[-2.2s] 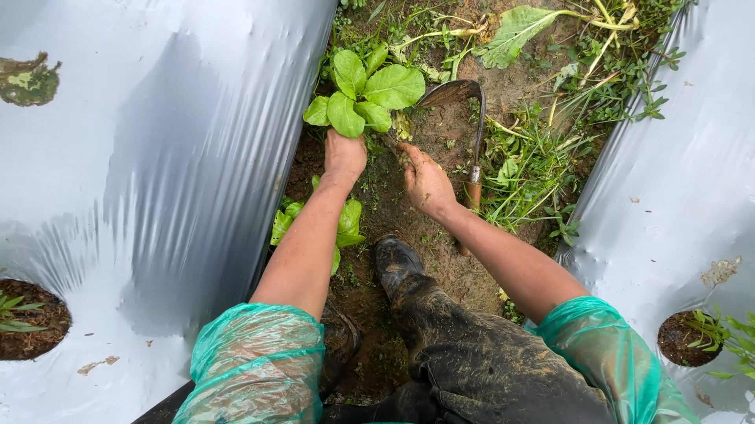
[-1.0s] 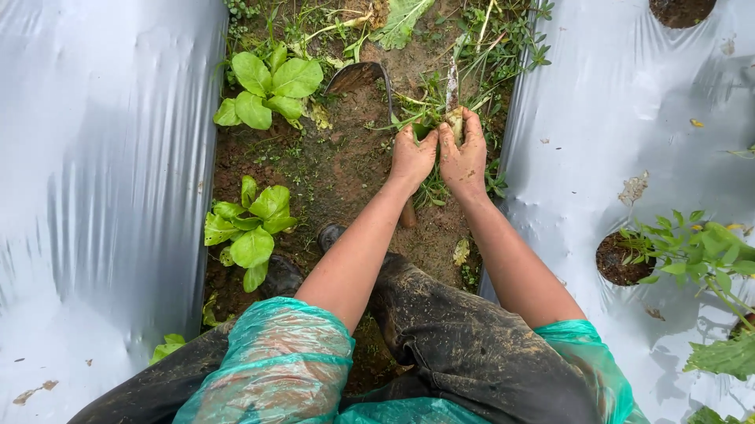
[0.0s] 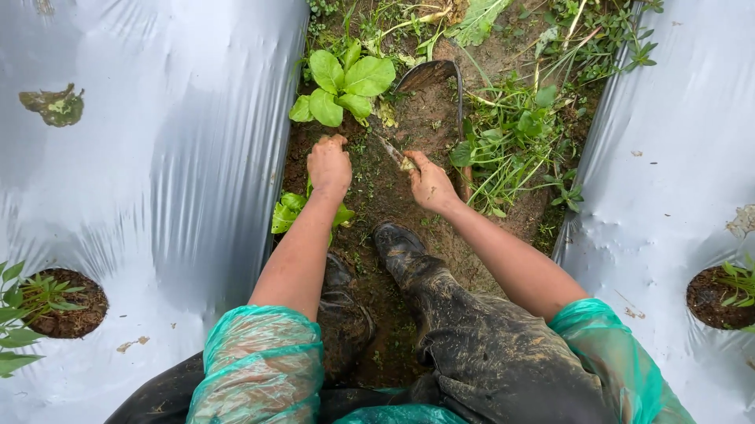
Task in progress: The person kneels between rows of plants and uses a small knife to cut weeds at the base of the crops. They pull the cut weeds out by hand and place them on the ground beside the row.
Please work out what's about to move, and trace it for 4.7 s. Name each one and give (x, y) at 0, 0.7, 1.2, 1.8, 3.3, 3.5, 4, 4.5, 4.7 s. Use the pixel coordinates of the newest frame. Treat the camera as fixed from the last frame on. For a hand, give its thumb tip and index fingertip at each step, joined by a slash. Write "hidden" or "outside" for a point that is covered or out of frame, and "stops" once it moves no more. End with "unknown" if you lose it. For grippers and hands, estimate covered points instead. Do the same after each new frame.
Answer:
small knife with pale handle: (395, 154) (370, 158) (362, 166) (339, 149) (378, 134) (388, 132) (368, 136) (362, 142) (372, 143)
left hand: (345, 154)/(344, 144) (354, 150)/(352, 150) (346, 150)/(344, 152) (314, 154)/(314, 153) (335, 140)/(334, 138) (338, 144)/(336, 142) (354, 170)/(355, 167) (363, 177)/(359, 179) (367, 189)/(363, 188)
right hand: (413, 175)/(402, 157) (388, 167)/(374, 152) (376, 175)/(361, 161) (359, 161)/(344, 147) (388, 154)/(384, 134) (393, 151)/(396, 132) (386, 150)/(385, 140) (379, 154)/(381, 146) (385, 160)/(387, 149)

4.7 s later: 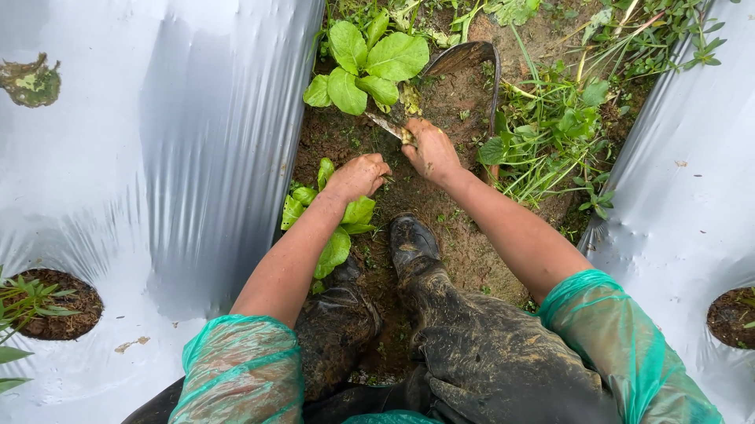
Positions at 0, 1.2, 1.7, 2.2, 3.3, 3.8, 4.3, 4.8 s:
small knife with pale handle: (392, 128) (387, 158) (384, 172) (385, 161) (402, 115) (474, 132) (598, 140) (731, 126)
small tuft of weed sprigs: (387, 179) (363, 175) (367, 177) (351, 141) (369, 129) (459, 132) (555, 146) hidden
left hand: (382, 180)/(378, 178) (360, 178)/(363, 172) (364, 185)/(358, 183) (354, 146)/(353, 137) (373, 134)/(371, 130) (446, 127)/(454, 127) (538, 165)/(527, 142) (535, 182)/(526, 149)
right hand: (405, 149)/(408, 137) (401, 171)/(402, 165) (388, 192)/(396, 181) (392, 182)/(396, 177) (394, 133)/(397, 131) (449, 141)/(461, 129) (582, 156)/(592, 143) (701, 159)/(732, 124)

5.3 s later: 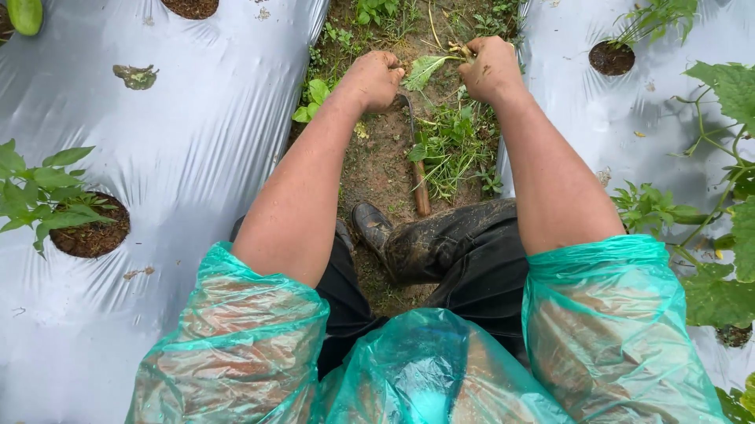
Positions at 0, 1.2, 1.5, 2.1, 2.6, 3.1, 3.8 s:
small knife with pale handle: (464, 51) (471, 76) (467, 87) (427, 115) (457, 93) (400, 88) (407, 99)
curved sickle with wooden handle: (414, 140) (414, 140) (414, 140) (415, 141) (447, 125) (443, 129) (443, 129)
left hand: (403, 75)/(400, 69) (369, 97)/(368, 103) (356, 98)/(353, 104) (348, 98)/(349, 104) (327, 87)/(332, 91) (352, 85)/(354, 84) (363, 106)/(368, 108)
right hand: (463, 68)/(466, 63) (468, 84)/(468, 80) (468, 97)/(467, 94) (420, 122)/(429, 120) (445, 103)/(456, 100) (405, 101)/(409, 100) (410, 111)/(411, 108)

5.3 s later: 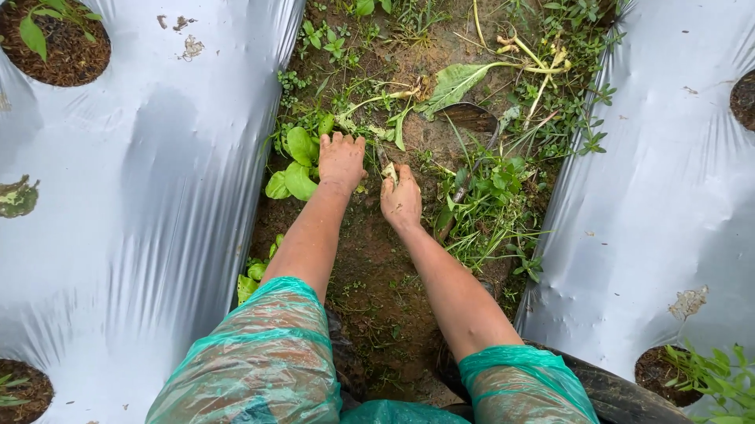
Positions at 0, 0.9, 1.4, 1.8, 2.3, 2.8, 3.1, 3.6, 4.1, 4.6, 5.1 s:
small knife with pale handle: (386, 166) (368, 175) (369, 176) (372, 176) (380, 163) (376, 158) (362, 174) (364, 151) (361, 140) (356, 146) (353, 149)
left hand: (366, 171)/(356, 147) (340, 152)/(347, 153) (340, 154)/(346, 155) (326, 147)/(326, 143) (355, 146)/(354, 134) (358, 139)/(352, 135) (347, 140)/(340, 139) (331, 136)/(323, 132) (318, 103)/(308, 95) (327, 114)/(319, 96) (336, 124)/(336, 117)
right hand: (391, 179)/(393, 170) (374, 189)/(373, 172) (377, 185)/(373, 166) (381, 195)/(378, 178) (385, 179)/(386, 163) (381, 171)/(382, 155) (370, 183)/(366, 169) (371, 165)/(370, 150) (367, 154)/(368, 138) (362, 161)/(362, 144) (360, 161)/(359, 145)

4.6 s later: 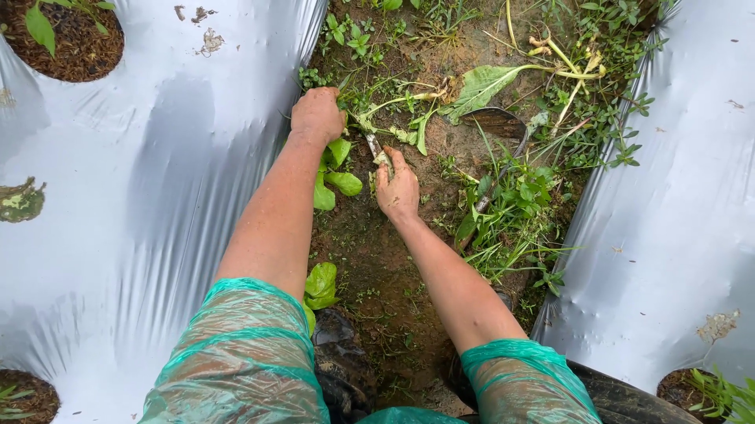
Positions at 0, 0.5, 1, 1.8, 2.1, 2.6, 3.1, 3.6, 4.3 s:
small knife with pale handle: (376, 150) (372, 152) (362, 152) (363, 145) (363, 139) (360, 143) (361, 142) (359, 147) (355, 141)
bunch of grassy weeds with pale stalk: (367, 107) (367, 107) (367, 107) (367, 107) (367, 107) (350, 115) (345, 108) (341, 97) (351, 115)
left hand: (345, 113)/(336, 94) (352, 123)/(352, 116) (340, 120)/(333, 114) (335, 104)/(320, 97) (308, 108)/(313, 103) (321, 117)/(322, 123) (315, 103)/(322, 109) (317, 104)/(318, 97) (321, 116)/(320, 120)
right hand: (382, 166)/(382, 147) (379, 166)/(378, 148) (370, 165)/(368, 147) (375, 160)/(370, 144) (368, 150)/(371, 134) (364, 152)/(362, 135) (369, 157)/(365, 142) (368, 158)/(360, 140) (355, 153)/(349, 137)

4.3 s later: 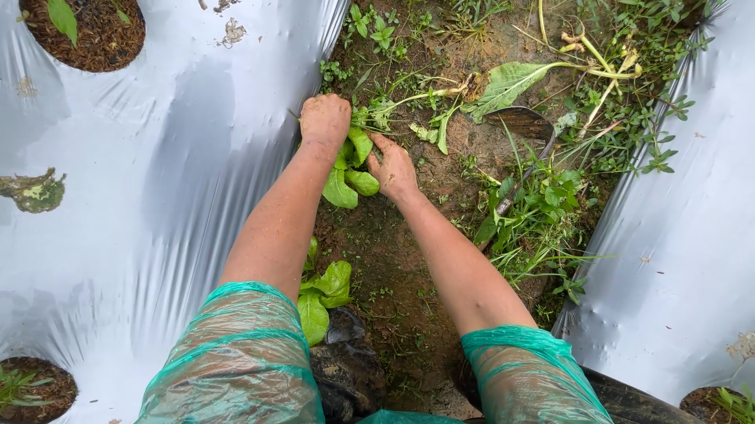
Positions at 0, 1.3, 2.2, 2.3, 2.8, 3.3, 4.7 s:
small knife with pale handle: (370, 140) (376, 149) (436, 136) (450, 132) (468, 137) (467, 139) hidden
bunch of grassy weeds with pale stalk: (367, 112) (366, 121) (422, 88) (437, 92) (446, 106) (435, 109) (572, 205)
left hand: (336, 112)/(335, 117) (336, 119)/(336, 124) (402, 104)/(402, 76) (416, 109)/(417, 81) (430, 127)/(425, 106) (437, 127)/(419, 115) (590, 229)/(551, 192)
right hand: (370, 152)/(365, 135) (381, 162)/(380, 144) (441, 161)/(444, 146) (452, 158)/(457, 145) (466, 158)/(473, 148) (466, 160)/(474, 145) (575, 241)/(573, 234)

